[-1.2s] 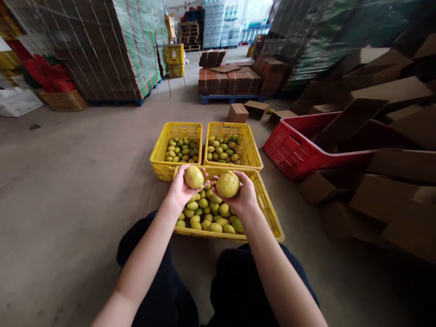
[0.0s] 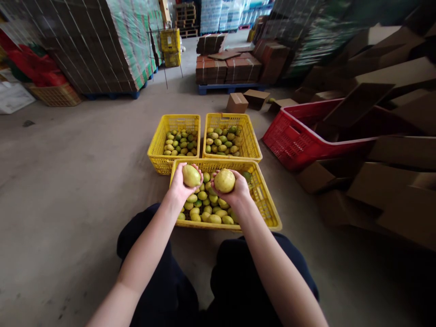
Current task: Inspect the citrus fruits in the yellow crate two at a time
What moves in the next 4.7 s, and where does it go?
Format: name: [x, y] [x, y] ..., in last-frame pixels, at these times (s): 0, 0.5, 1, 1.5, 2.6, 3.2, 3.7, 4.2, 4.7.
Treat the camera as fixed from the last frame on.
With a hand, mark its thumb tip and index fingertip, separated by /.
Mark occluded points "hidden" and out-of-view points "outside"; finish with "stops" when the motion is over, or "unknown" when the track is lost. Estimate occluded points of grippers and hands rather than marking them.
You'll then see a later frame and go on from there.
yellow-green lemon: [191, 176] [194, 170] [197, 167] [198, 158] [190, 162] [191, 171] stops
large yellow lemon: [225, 181] [222, 174] [221, 170] [228, 162] [217, 165] [215, 176] [217, 176] stops
left hand: [188, 163]/[190, 163] [189, 165]/[197, 162] [191, 160]/[198, 159] [207, 162]/[195, 150] [177, 153]/[189, 152] [186, 163]/[192, 159] [185, 165]/[191, 162] [186, 163]/[193, 163] [190, 159]/[191, 162]
right hand: [227, 170]/[221, 169] [227, 167]/[223, 167] [224, 164]/[223, 163] [216, 169]/[231, 152] [226, 162]/[220, 158] [222, 164]/[215, 168] [223, 164]/[218, 168] [221, 163]/[218, 166] [225, 165]/[222, 168]

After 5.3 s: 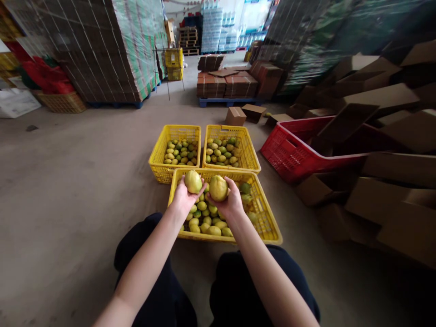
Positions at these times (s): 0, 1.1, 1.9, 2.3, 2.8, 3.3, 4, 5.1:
yellow-green lemon: [193, 182] [194, 184] [194, 182] [193, 183] [195, 181] [196, 170] [201, 174] [190, 176]
large yellow lemon: [218, 188] [216, 189] [215, 188] [216, 186] [218, 185] [229, 177] [226, 179] [229, 183]
left hand: [186, 174]/[194, 172] [187, 171]/[195, 171] [191, 170]/[192, 172] [188, 175]/[193, 172] [189, 176]/[198, 174] [207, 175]/[192, 161] [213, 182]/[201, 168] [186, 167]/[196, 163]
right hand: [224, 179]/[221, 181] [220, 181]/[216, 181] [219, 178]/[216, 179] [220, 178]/[216, 176] [222, 178]/[217, 178] [220, 178]/[235, 170] [217, 184]/[233, 172] [235, 172]/[226, 171]

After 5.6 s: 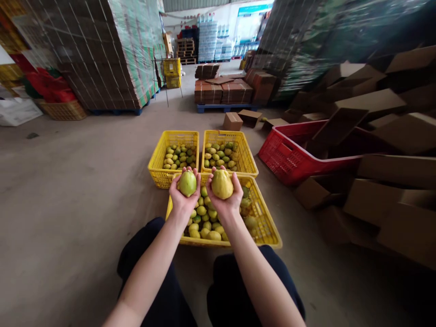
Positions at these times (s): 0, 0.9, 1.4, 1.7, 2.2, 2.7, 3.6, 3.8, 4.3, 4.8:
yellow-green lemon: [188, 183] [187, 184] [194, 249] hidden hidden hidden hidden hidden hidden hidden
large yellow lemon: [222, 184] [211, 186] [247, 190] [259, 195] [223, 225] [227, 158] hidden hidden hidden hidden
pale yellow-green lemon: hidden hidden hidden hidden hidden hidden [209, 204] [208, 202] [179, 197] [156, 184]
left hand: [182, 175]/[184, 168] [182, 176]/[184, 169] [200, 242]/[200, 244] unknown
right hand: [229, 173]/[223, 168] [221, 173]/[216, 171] [254, 182]/[248, 175] [263, 188]/[259, 180] [223, 213]/[220, 209] [236, 160]/[232, 161] [208, 210]/[209, 201] [204, 207]/[206, 199] [183, 192]/[182, 195] [188, 217]/[189, 214]

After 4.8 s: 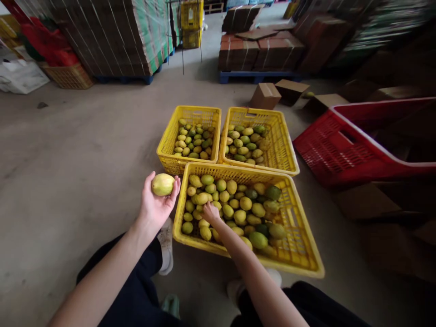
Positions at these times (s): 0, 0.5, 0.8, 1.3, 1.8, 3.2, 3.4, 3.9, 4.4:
pale yellow-green lemon: [163, 184] [177, 181] [191, 183] [214, 193] [250, 214] [229, 211] [233, 197] [240, 201] [236, 190]
large oblong green-yellow lemon: hidden [203, 209] [223, 191] [267, 208] [275, 214] [258, 218] [271, 208] [279, 212] [276, 205]
left hand: [158, 173]/[171, 175] [172, 168]/[178, 173] [182, 174]/[193, 177] [216, 201]/[212, 175] [265, 237]/[259, 199] [232, 190]/[239, 216] [247, 210]/[234, 190] [250, 222]/[245, 186] [237, 198]/[230, 173]
right hand: [200, 214]/[200, 210] [200, 210]/[207, 213] [221, 194]/[220, 190] [247, 222]/[261, 188] [263, 215]/[277, 199] [256, 201]/[254, 209] [259, 204]/[269, 197] [266, 212]/[278, 199] [269, 215]/[286, 198]

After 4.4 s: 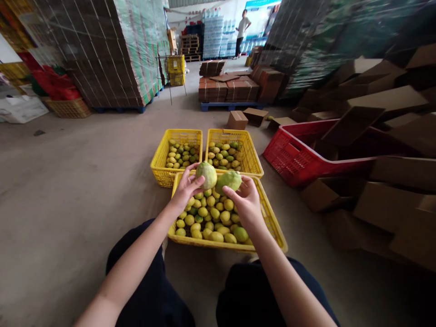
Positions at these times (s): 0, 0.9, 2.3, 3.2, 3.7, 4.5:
pale yellow-green lemon: [206, 175] [212, 179] [202, 174] [193, 185] [191, 184] [196, 188]
large oblong green-yellow lemon: [229, 182] [199, 190] [231, 178] [223, 195] [223, 195] [221, 198]
left hand: [205, 178]/[202, 167] [196, 176]/[202, 177] [204, 181]/[203, 161] [187, 172]/[193, 173] [184, 172]/[187, 175] [191, 178]/[197, 176]
right hand: [224, 187]/[235, 178] [207, 186]/[203, 173] [227, 183]/[231, 173] [225, 183]/[221, 187] [227, 186]/[222, 188] [224, 188]/[219, 189]

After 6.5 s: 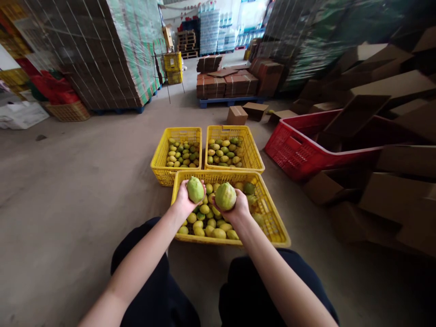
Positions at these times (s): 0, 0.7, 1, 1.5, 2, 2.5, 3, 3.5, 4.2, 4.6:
pale yellow-green lemon: [196, 190] [193, 186] [194, 186] [196, 188] [203, 195] [205, 201] [207, 198] [197, 182] [200, 184] [199, 185]
large oblong green-yellow lemon: [225, 197] [221, 195] [222, 193] [225, 196] [224, 199] [225, 202] [225, 200] [221, 190] stops
left hand: [190, 179]/[195, 178] [188, 173]/[191, 176] [189, 179]/[198, 177] [192, 175]/[199, 175] [199, 180]/[212, 189] [202, 187]/[212, 194] [207, 183]/[209, 191] [193, 174]/[199, 171] [195, 178]/[203, 177] [194, 179]/[201, 179]
right hand: [228, 188]/[225, 186] [226, 184]/[222, 185] [224, 181]/[220, 185] [227, 181]/[222, 184] [231, 185]/[224, 189] [227, 191]/[233, 192] [226, 187]/[229, 190] [224, 181]/[220, 180] [227, 181]/[221, 183] [228, 181]/[223, 183]

